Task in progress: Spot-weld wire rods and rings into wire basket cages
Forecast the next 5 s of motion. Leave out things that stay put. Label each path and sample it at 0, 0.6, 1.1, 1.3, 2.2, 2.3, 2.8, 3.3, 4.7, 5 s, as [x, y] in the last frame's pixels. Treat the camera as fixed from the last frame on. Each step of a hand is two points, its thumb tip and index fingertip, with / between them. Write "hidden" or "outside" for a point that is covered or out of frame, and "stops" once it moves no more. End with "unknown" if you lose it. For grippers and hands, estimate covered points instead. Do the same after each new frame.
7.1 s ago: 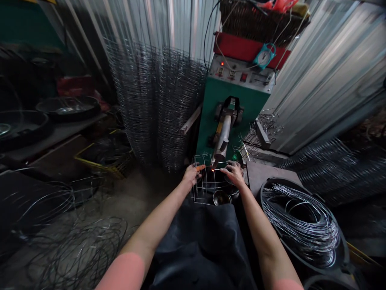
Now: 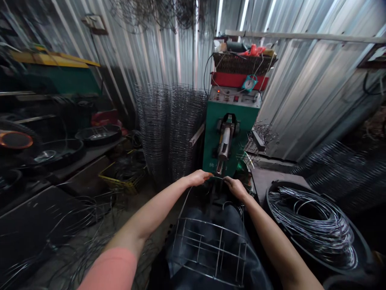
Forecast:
wire basket cage with hoop: [209, 238] [212, 231] [213, 229] [212, 228] [208, 230] [208, 229] [210, 229] [213, 233] [188, 218] [198, 219]
left hand: [206, 181]/[213, 176] [208, 174]/[213, 172] [210, 174]/[215, 173] [208, 174]/[214, 172] [209, 175]/[214, 173] [210, 173]/[213, 171] [173, 219]/[176, 233] unknown
right hand: [225, 182]/[222, 181] [224, 176]/[222, 177] [225, 175]/[223, 177] [224, 176]/[222, 177] [224, 176]/[223, 178] [228, 178]/[228, 182] [236, 186]/[234, 192] [235, 187]/[234, 192] unknown

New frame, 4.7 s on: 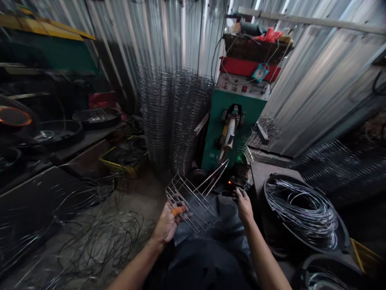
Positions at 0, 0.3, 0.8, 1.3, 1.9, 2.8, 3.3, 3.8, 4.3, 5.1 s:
wire basket cage with hoop: [194, 201] [203, 203] [203, 196] [202, 199] [206, 199] [204, 192] [205, 191] [206, 186] [206, 183] [203, 181]
small wire ring: hidden hidden hidden hidden hidden hidden [228, 175] [226, 170] [224, 164] hidden
left hand: [184, 207]/[179, 194] [196, 210]/[189, 198] [200, 207]/[191, 191] [200, 208]/[191, 194] [205, 208]/[195, 192] [201, 197]/[191, 183] [202, 192]/[192, 182] [202, 186]/[193, 179] [202, 182]/[194, 176] [202, 180]/[193, 175]

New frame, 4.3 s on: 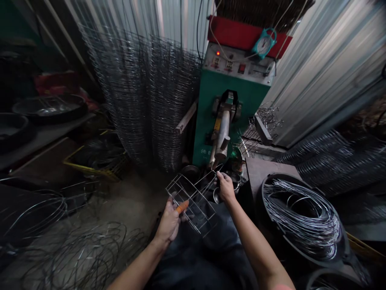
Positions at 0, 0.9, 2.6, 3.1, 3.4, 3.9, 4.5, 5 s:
wire basket cage with hoop: [193, 201] [188, 200] [192, 217] [189, 216] [183, 216] [186, 223] [185, 223] [186, 230]
left hand: [187, 205]/[177, 192] [186, 202]/[176, 192] [181, 216]/[182, 215] [175, 216]/[173, 212] [167, 217]/[166, 214] [169, 224]/[168, 220] [159, 218]/[161, 212] [213, 207]/[208, 192]
right hand: [217, 172]/[217, 178] [212, 206]/[208, 207] outside [250, 245]/[247, 246] [243, 247]/[244, 251] [222, 199]/[221, 207] [218, 195]/[217, 203] [216, 195]/[216, 202]

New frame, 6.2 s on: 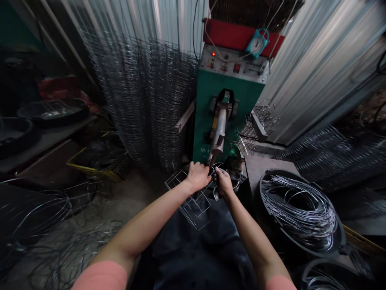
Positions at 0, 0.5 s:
right hand: [215, 167]/[216, 173] [214, 204]/[209, 202]

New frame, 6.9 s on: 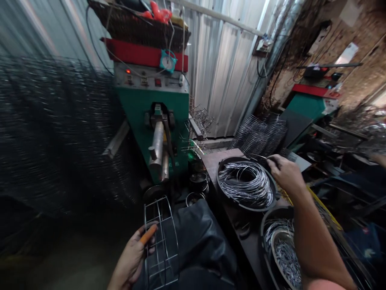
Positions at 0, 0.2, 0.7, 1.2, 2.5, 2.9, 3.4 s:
wire basket cage with hoop: [161, 240] [157, 232] [137, 235] [135, 241] [145, 209] [149, 203] [152, 202]
curved wire rod: [256, 157] [234, 163] [164, 207] [152, 229] [162, 184] [167, 179] [168, 178]
left hand: [155, 237]/[154, 224] [151, 225]/[151, 216] [108, 220]/[133, 219] [138, 227]/[140, 228] [142, 194]/[139, 197] [147, 189]/[144, 191] [150, 186]/[146, 189]
right hand: [267, 160]/[265, 160] [247, 169]/[243, 165] [184, 201]/[183, 201] [161, 226]/[161, 227] [175, 179]/[174, 181] [178, 176]/[177, 178] [179, 174]/[178, 176]

